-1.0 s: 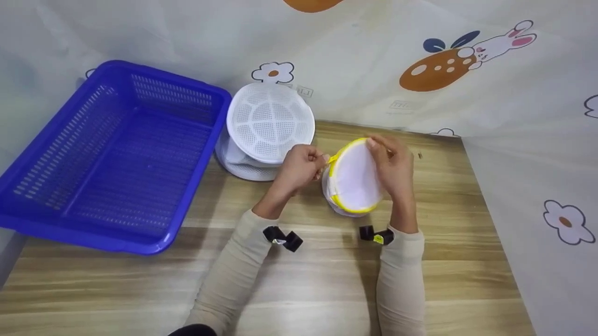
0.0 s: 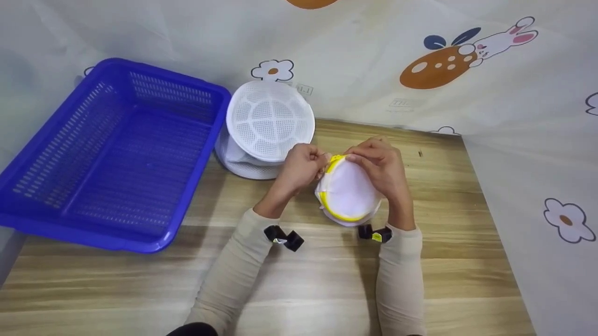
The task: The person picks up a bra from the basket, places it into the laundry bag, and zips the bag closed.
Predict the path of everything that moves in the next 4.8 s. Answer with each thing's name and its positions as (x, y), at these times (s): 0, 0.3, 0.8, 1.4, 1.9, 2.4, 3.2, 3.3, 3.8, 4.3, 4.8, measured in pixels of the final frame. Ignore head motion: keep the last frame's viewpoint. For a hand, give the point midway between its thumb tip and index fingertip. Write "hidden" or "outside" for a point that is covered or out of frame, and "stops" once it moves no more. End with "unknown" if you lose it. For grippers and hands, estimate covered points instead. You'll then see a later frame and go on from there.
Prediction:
small mesh laundry bag with yellow zipper: (349, 189) (349, 190) (350, 188) (353, 186) (354, 186) (354, 184) (352, 181) (352, 181) (349, 181) (352, 176) (349, 149)
left hand: (326, 163) (325, 163) (325, 163) (324, 163) (324, 163) (324, 164) (324, 164) (324, 163) (321, 159) (313, 164) (301, 178)
right hand: (345, 157) (346, 158) (349, 155) (358, 153) (358, 152) (363, 150) (366, 145) (367, 146) (360, 148) (364, 139) (372, 119)

